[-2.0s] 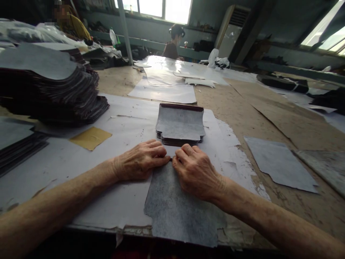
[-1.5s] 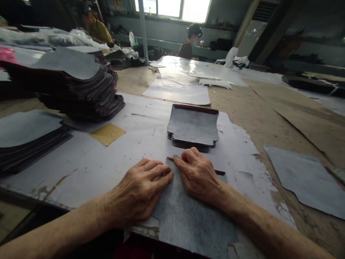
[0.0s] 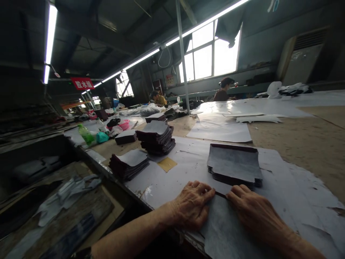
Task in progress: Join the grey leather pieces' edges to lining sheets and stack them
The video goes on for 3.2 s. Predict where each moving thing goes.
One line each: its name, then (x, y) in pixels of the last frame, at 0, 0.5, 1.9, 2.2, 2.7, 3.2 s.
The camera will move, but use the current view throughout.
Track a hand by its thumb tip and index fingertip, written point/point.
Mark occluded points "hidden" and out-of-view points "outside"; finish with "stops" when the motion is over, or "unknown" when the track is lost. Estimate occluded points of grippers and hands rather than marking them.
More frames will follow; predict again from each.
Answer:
grey leather piece with notched corners: (237, 236) (237, 243) (229, 160) (226, 161) (224, 160) (233, 161)
left hand: (207, 213)/(217, 194) (211, 203)/(217, 193) (220, 145)/(219, 144) (219, 144)/(218, 144) (219, 144)/(218, 141) (285, 228)/(303, 217)
right hand: (236, 200)/(229, 205) (231, 199)/(233, 207) (284, 162)/(280, 172) (283, 164)/(278, 174) (279, 167)/(272, 173) (325, 203)/(322, 195)

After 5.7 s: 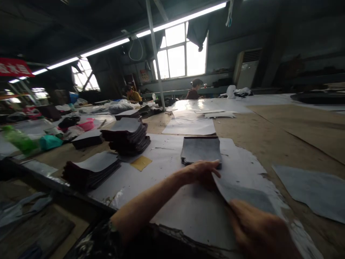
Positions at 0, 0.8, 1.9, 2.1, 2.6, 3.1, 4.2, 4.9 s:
grey leather piece with notched corners: (245, 200) (206, 211) (206, 214) (206, 213) (207, 211) (207, 212) (205, 214) (203, 211)
left hand: (218, 161)/(220, 177) (194, 182)/(203, 176) (193, 179)/(204, 186) (193, 178)/(204, 187) (194, 179)/(206, 186) (192, 178)/(204, 187) (183, 176)/(193, 180) (182, 177)/(191, 181)

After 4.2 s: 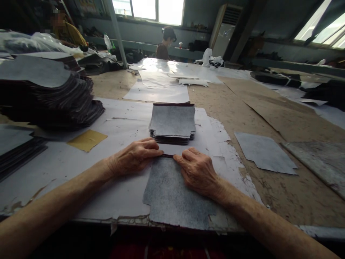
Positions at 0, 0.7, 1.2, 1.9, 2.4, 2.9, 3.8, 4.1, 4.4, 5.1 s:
grey leather piece with notched corners: (179, 193) (179, 192) (181, 193) (182, 194) (181, 195) (183, 178) (179, 169) (183, 155) (187, 146) (174, 120)
left hand: (153, 153)/(166, 156) (153, 155)/(163, 158) (148, 171)/(161, 168) (147, 177)/(162, 171) (152, 167)/(163, 153) (175, 151)/(177, 157) (161, 139)/(159, 141) (167, 144)/(168, 137) (167, 131)/(163, 126) (163, 113)/(156, 109)
right hand: (184, 162)/(176, 162) (172, 158)/(169, 163) (170, 159)/(162, 157) (174, 155)/(161, 148) (172, 159)/(170, 159) (184, 157)/(180, 157) (200, 140)/(203, 146) (206, 133)/(215, 141) (224, 110)/(223, 126) (222, 117)/(220, 124)

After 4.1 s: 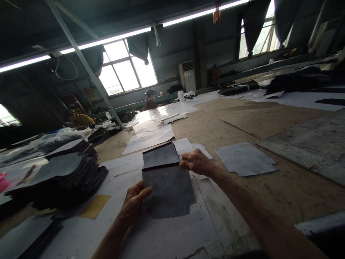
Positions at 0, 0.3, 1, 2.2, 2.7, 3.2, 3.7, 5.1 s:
grey leather piece with notched corners: (168, 190) (166, 181) (160, 160) stops
grey leather piece with notched corners: (245, 159) (245, 159) (245, 159) (205, 176) (164, 234) (172, 233) (171, 239) (169, 243)
left hand: (151, 185)/(155, 178) (149, 175)/(148, 170) (149, 158)/(144, 157) (167, 172)/(167, 168) (158, 197)/(162, 186) (160, 197)/(167, 194) (156, 199)/(167, 201) (158, 198)/(168, 198)
right hand: (181, 164)/(188, 168) (184, 143)/(187, 155) (190, 146)/(189, 152) (211, 203)/(208, 195) (155, 229)/(161, 226) (182, 192)/(177, 192) (182, 197)/(178, 201) (190, 192)/(188, 195)

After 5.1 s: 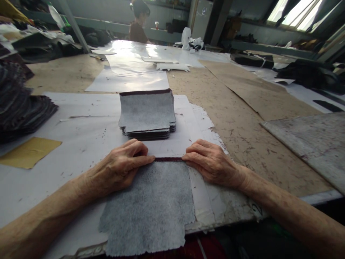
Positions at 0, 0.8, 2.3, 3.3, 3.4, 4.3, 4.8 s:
grey leather piece with notched corners: (150, 205) (147, 207) (144, 209) (147, 206) (147, 206) (150, 206) (152, 204)
left hand: (142, 159)/(157, 161) (140, 159)/(155, 165) (118, 163)/(137, 161) (108, 176)/(121, 177) (108, 176)/(121, 177) (112, 173)/(121, 173) (119, 163)/(130, 157)
right hand: (189, 160)/(184, 162) (174, 159)/(167, 161) (144, 164)/(141, 172) (145, 163)/(122, 159) (145, 163)/(123, 158) (150, 160)/(134, 159) (151, 152)/(146, 153)

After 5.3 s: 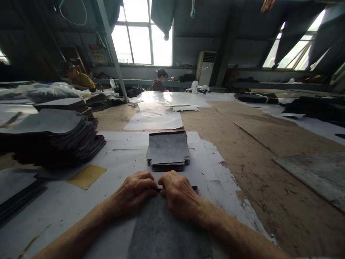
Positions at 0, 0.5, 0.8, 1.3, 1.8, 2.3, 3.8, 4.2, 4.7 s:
grey leather piece with notched corners: (170, 232) (163, 203) (164, 201) (164, 202) (162, 216) (163, 212) (174, 211) (171, 214) (174, 212)
left hand: (155, 187)/(158, 191) (141, 176)/(143, 178) (140, 177)/(144, 177) (142, 177)/(145, 176) (146, 184)/(145, 184) (148, 182)/(155, 180) (179, 170)/(179, 170) (177, 165)/(174, 175) (179, 168)/(178, 169)
right hand: (165, 188)/(160, 187) (179, 176)/(183, 173) (184, 172)/(182, 177) (184, 177)/(181, 187) (181, 183)/(185, 180) (182, 179)/(176, 180) (185, 174)/(184, 165) (182, 174)/(184, 166) (184, 172)/(183, 166)

